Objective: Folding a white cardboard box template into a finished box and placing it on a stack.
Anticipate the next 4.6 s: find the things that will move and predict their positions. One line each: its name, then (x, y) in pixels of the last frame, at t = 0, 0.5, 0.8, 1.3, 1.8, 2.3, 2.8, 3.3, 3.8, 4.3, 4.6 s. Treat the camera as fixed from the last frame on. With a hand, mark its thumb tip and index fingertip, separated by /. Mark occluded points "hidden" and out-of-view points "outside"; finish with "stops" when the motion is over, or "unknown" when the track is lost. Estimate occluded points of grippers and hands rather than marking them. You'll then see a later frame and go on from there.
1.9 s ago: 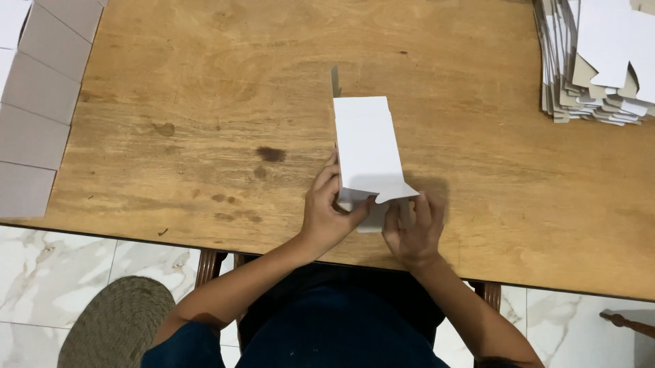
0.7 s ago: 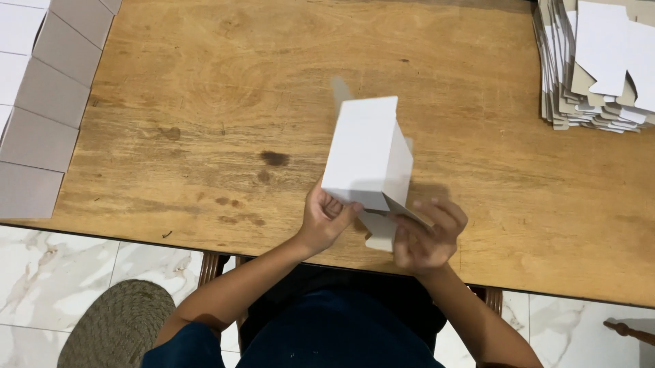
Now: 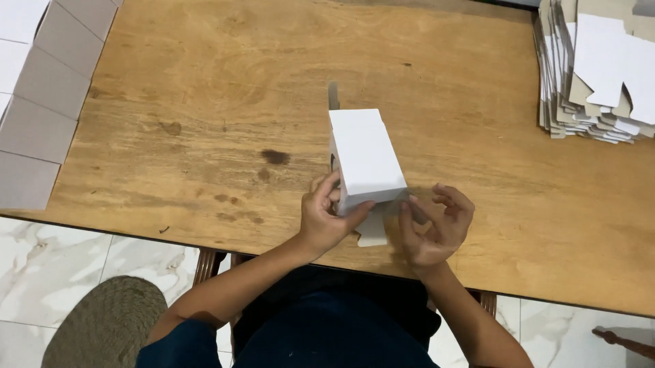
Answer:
left hand: (370, 206)/(349, 170) (379, 216)/(364, 167) (376, 218)/(359, 166) (374, 217)/(360, 167) (378, 219)/(364, 173) (381, 222)/(366, 176) (377, 223)/(364, 177) (375, 220)/(364, 174) (373, 217)/(361, 173) (372, 205)/(355, 166) (361, 197)/(347, 171)
right hand: (403, 200)/(413, 195) (402, 204)/(401, 209) (405, 201)/(405, 206) (390, 217)/(401, 206) (384, 210)/(402, 211) (383, 208)/(401, 214) (384, 207)/(402, 213) (384, 208)/(400, 209) (398, 209)/(401, 208) (394, 205)/(394, 208) (408, 207)/(390, 198)

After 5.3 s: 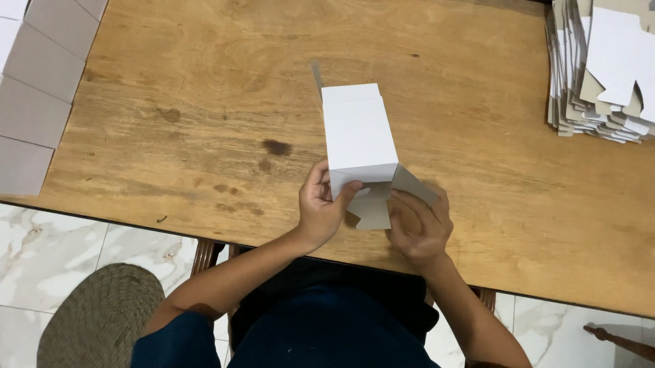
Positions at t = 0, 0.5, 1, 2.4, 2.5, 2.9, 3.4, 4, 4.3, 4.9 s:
white cardboard box: (360, 144) (371, 150) (377, 153) (374, 154) stops
left hand: (358, 184)/(342, 161) (372, 199)/(363, 173) (376, 203)/(372, 182) (374, 205)/(373, 186) (375, 204)/(374, 185) (374, 205)/(371, 186) (372, 206)/(368, 190) (370, 208)/(369, 182) stops
right hand: (400, 200)/(392, 191) (403, 203)/(403, 199) (387, 205)/(404, 207) (389, 202)/(407, 215) (388, 204)/(406, 218) (390, 203)/(409, 220) (391, 206)/(410, 219) (389, 204)/(408, 217) (389, 202)/(407, 214) (397, 202)/(399, 202)

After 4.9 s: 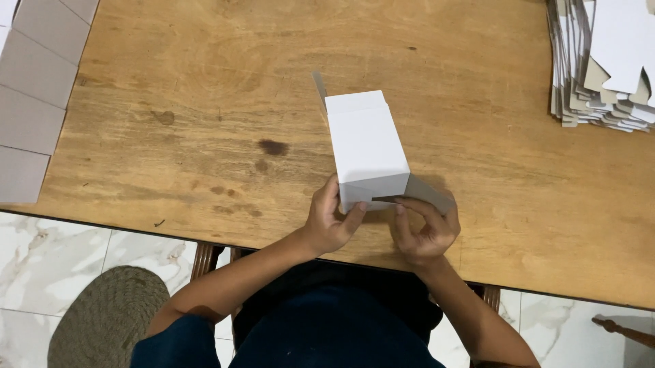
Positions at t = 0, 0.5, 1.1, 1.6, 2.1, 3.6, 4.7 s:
white cardboard box: (367, 149) (363, 147) (363, 144) (363, 144) (370, 149) (378, 157) (378, 158)
left hand: (368, 203)/(365, 179) (369, 199)/(363, 170) (371, 195)/(363, 176) (368, 193)/(362, 175) (369, 199)/(366, 185) (383, 209)/(380, 183) (376, 206)/(382, 192)
right hand: (395, 201)/(397, 201) (397, 191)/(387, 193) (392, 191)/(429, 206) (391, 202)/(386, 202) (373, 212)/(378, 193) (381, 207)/(423, 183) (385, 211)/(424, 187)

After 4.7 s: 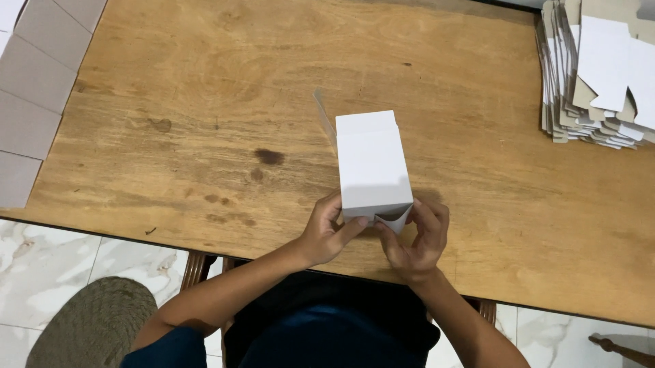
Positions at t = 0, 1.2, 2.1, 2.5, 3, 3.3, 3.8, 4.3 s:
left hand: (370, 217)/(377, 203) (374, 210)/(366, 196) (374, 210)/(368, 187) (371, 211)/(366, 183) (372, 210)/(369, 189) stops
right hand: (380, 222)/(418, 199) (384, 222)/(420, 187) (382, 217)/(398, 213) (388, 219)/(398, 211) (388, 215)/(397, 208) stops

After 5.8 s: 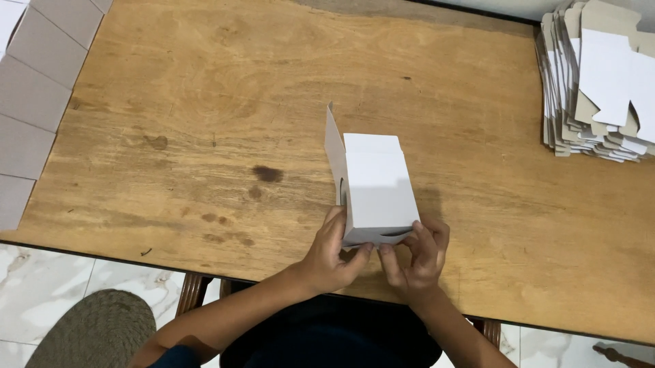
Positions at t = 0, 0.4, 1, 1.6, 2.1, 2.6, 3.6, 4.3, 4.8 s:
white cardboard box: (379, 189) (380, 190) (381, 190) (375, 183) (382, 202) (374, 198) (381, 198) stops
left hand: (374, 243)/(367, 222) (373, 245)/(369, 224) (374, 249)/(370, 228) (368, 248)/(322, 177) (363, 239)/(371, 215) (386, 294)/(401, 288) (370, 235)/(366, 235) (375, 239)/(371, 235) (375, 240)/(370, 236)
right hand: (383, 243)/(414, 226) (381, 240)/(415, 229) (382, 242)/(415, 231) (367, 240)/(357, 248) (393, 245)/(400, 230) (389, 241)/(390, 233) (387, 236)/(387, 232) (390, 239)/(386, 237) (390, 241)/(384, 239)

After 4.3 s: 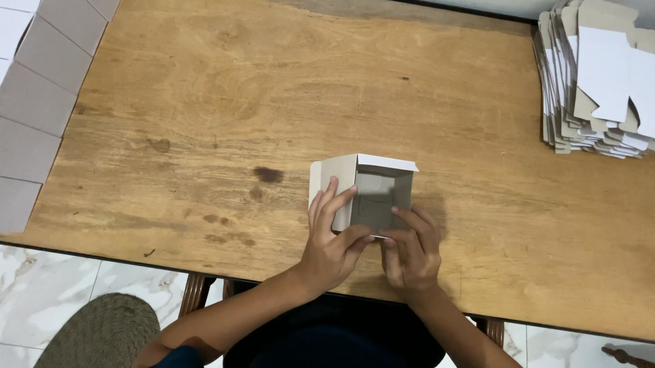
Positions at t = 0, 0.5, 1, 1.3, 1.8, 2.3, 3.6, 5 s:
left hand: (373, 236)/(369, 233) (374, 237)/(369, 234) (377, 241)/(369, 237) (377, 239)/(366, 236) (359, 231)/(354, 232) (374, 239)/(365, 237) (376, 247)/(363, 213) (374, 237)/(366, 236)
right hand: (388, 236)/(385, 235) (389, 238)/(383, 237) (380, 235)/(382, 237) (385, 236)/(388, 239) (391, 232)/(395, 237) (379, 242)/(388, 244) (377, 260)/(378, 238) (383, 233)/(382, 236)

